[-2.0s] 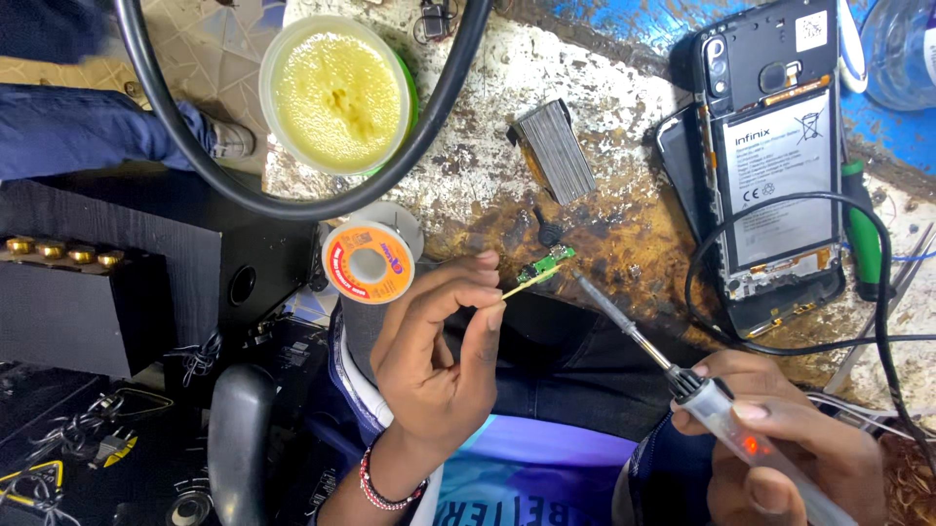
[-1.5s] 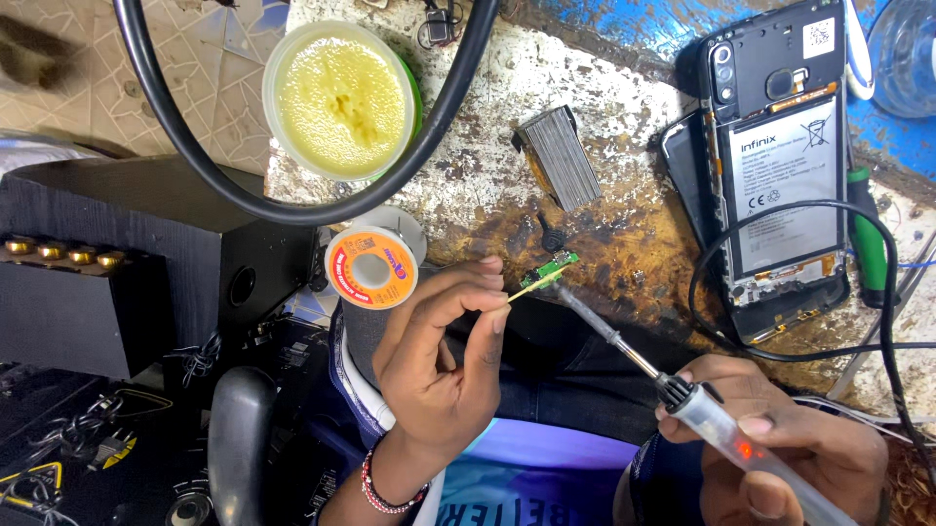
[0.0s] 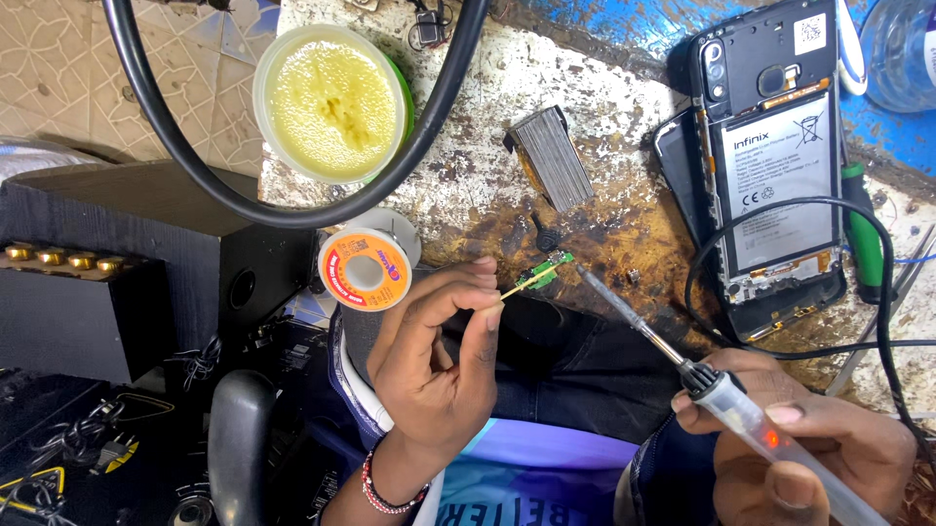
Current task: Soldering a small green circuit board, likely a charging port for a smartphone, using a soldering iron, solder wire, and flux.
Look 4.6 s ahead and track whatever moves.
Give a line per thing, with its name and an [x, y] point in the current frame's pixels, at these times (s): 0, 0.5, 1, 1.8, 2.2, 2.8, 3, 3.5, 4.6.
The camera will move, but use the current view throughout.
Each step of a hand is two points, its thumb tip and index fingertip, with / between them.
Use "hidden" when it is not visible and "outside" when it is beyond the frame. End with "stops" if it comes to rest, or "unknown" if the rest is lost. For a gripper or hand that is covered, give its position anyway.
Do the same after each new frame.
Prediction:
soldering iron: [712, 389] [717, 390] [724, 391] [732, 406] [743, 417] [735, 394] [749, 402] [779, 395] [716, 352]
small green circuit board: [544, 272] [544, 272] [544, 272] [544, 272] [544, 272] [544, 272] [544, 272] [577, 286] [520, 295]
thin wooden stick: [526, 283] [528, 283] [524, 296] [520, 372] [295, 144] [295, 127] [295, 127] [295, 127] hidden
left hand: [485, 305]/[489, 297] [490, 305]/[491, 298] [483, 313]/[483, 305] [465, 372]/[466, 365] [235, 157]/[217, 152] [510, 334]/[543, 285] [510, 271]/[553, 216] [530, 278]/[525, 270] [488, 302]/[479, 291]
right hand: [793, 457]/[779, 411] [808, 467]/[792, 420] [816, 477]/[800, 420] [831, 501]/[797, 431] outside/[808, 448] [846, 498]/[818, 430] [868, 510]/[831, 434] [886, 452]/[810, 399] [842, 418]/[784, 358]

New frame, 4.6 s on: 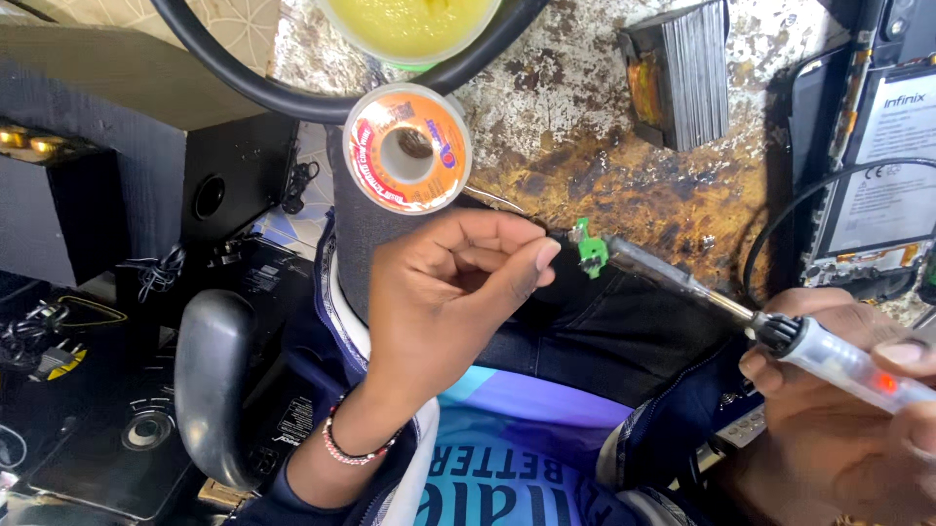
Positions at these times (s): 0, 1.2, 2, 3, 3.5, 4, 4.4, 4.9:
soldering iron: [791, 339] [763, 330] [761, 332] [758, 334] [755, 333] [774, 348] [757, 338] [756, 336]
small green circuit board: [589, 248] [573, 254] stops
right hand: [933, 426]/[878, 356] [901, 392]/[849, 346] [905, 401]/[846, 351] [898, 401]/[843, 354] [899, 410]/[844, 359] [913, 419]/[858, 369] [908, 427]/[844, 363] [903, 422]/[823, 360]

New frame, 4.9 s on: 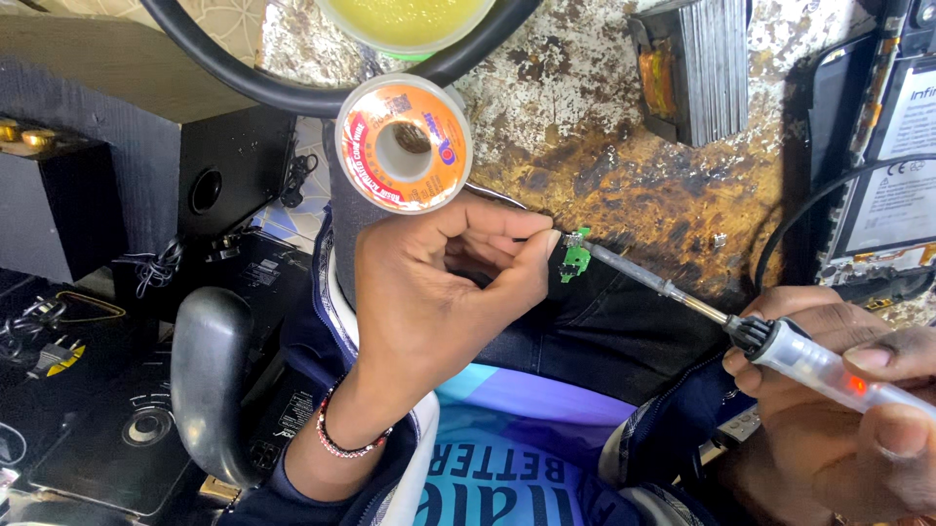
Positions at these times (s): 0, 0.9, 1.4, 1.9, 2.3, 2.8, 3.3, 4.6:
soldering iron: [763, 339] [764, 340] [867, 380] [724, 326] [737, 329] [814, 355] [803, 353] [775, 337]
small green circuit board: [575, 254] [575, 254] [589, 282] [627, 363] [603, 348] [559, 245] [579, 252] [580, 252]
left hand: [549, 245]/[544, 232] [548, 240]/[541, 230] [559, 264]/[551, 247] [592, 343]/[589, 319] [573, 315]/[571, 325] [533, 227]/[541, 249] [555, 239]/[562, 251] [561, 245]/[551, 248]
right hand: [917, 431]/[834, 363] [925, 446]/[852, 363] [812, 449]/[767, 350] [624, 392]/[652, 374] [598, 417]/[673, 401] [916, 448]/[843, 349] [918, 455]/[780, 374] [896, 402]/[852, 341]

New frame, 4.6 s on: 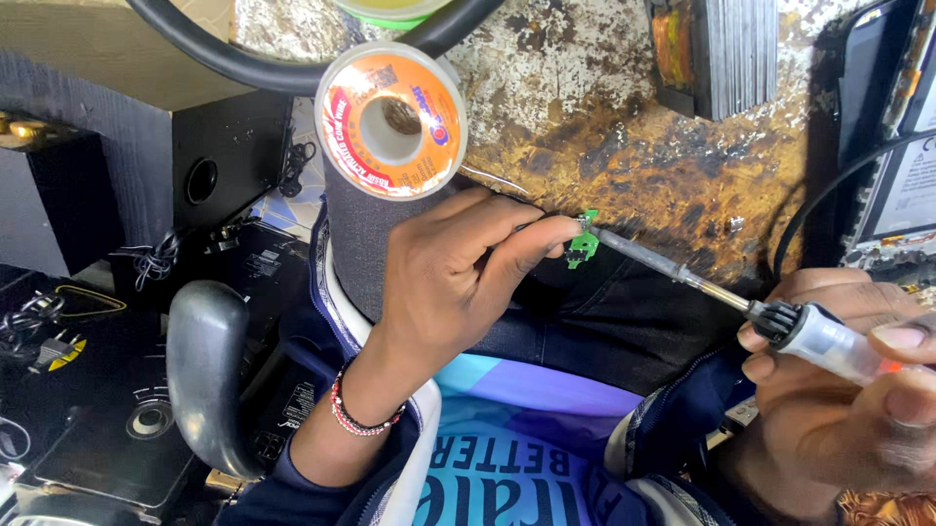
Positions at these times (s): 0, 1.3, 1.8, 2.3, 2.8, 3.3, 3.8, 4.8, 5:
right hand: [924, 396]/[875, 331] [930, 398]/[864, 332] [927, 399]/[876, 326] [929, 393]/[875, 320] [926, 396]/[871, 325] [929, 395]/[868, 326] [930, 398]/[835, 339] [929, 412]/[866, 326] [927, 410]/[850, 330]

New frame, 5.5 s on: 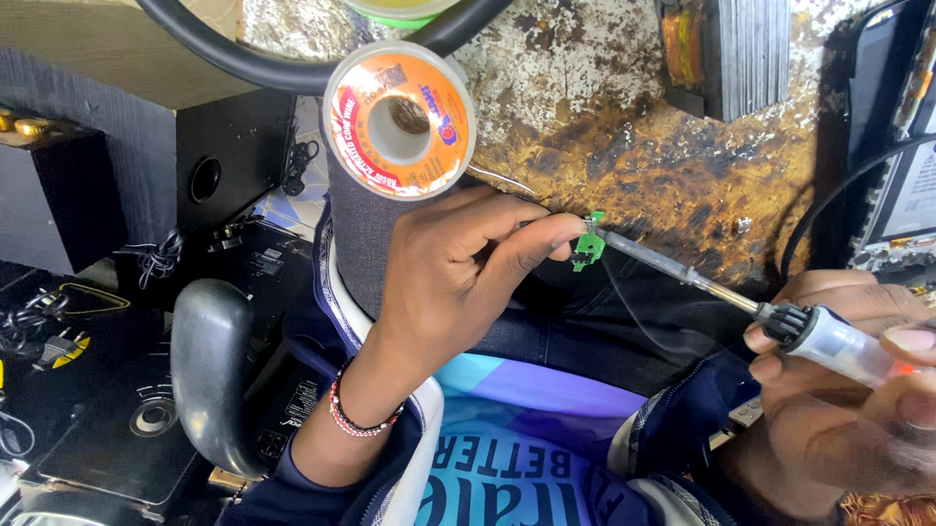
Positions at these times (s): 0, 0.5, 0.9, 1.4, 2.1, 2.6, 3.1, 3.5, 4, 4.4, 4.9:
right hand: outside/[882, 335] outside/[801, 357] outside/[801, 367] [931, 417]/[825, 357] [935, 426]/[865, 340] [931, 434]/[880, 343] [929, 421]/[879, 341] [931, 427]/[820, 352] [934, 435]/[870, 334] [935, 436]/[873, 335] [930, 421]/[877, 329]

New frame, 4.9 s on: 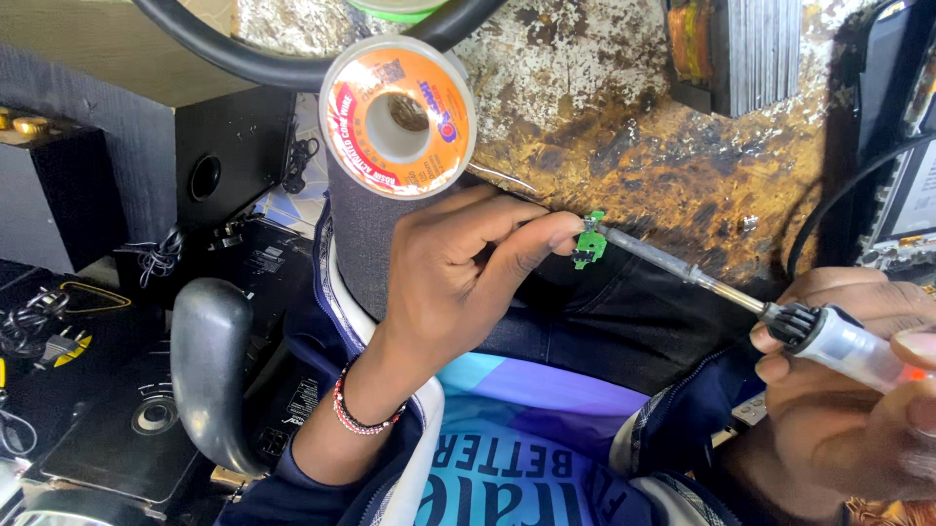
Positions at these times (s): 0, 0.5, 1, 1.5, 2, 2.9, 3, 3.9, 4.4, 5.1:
right hand: outside/[884, 327] outside/[845, 346] outside/[833, 353] outside/[874, 333] outside/[806, 359] outside/[847, 332] [932, 391]/[795, 366] outside/[784, 368] outside/[776, 364] outside/[775, 370]

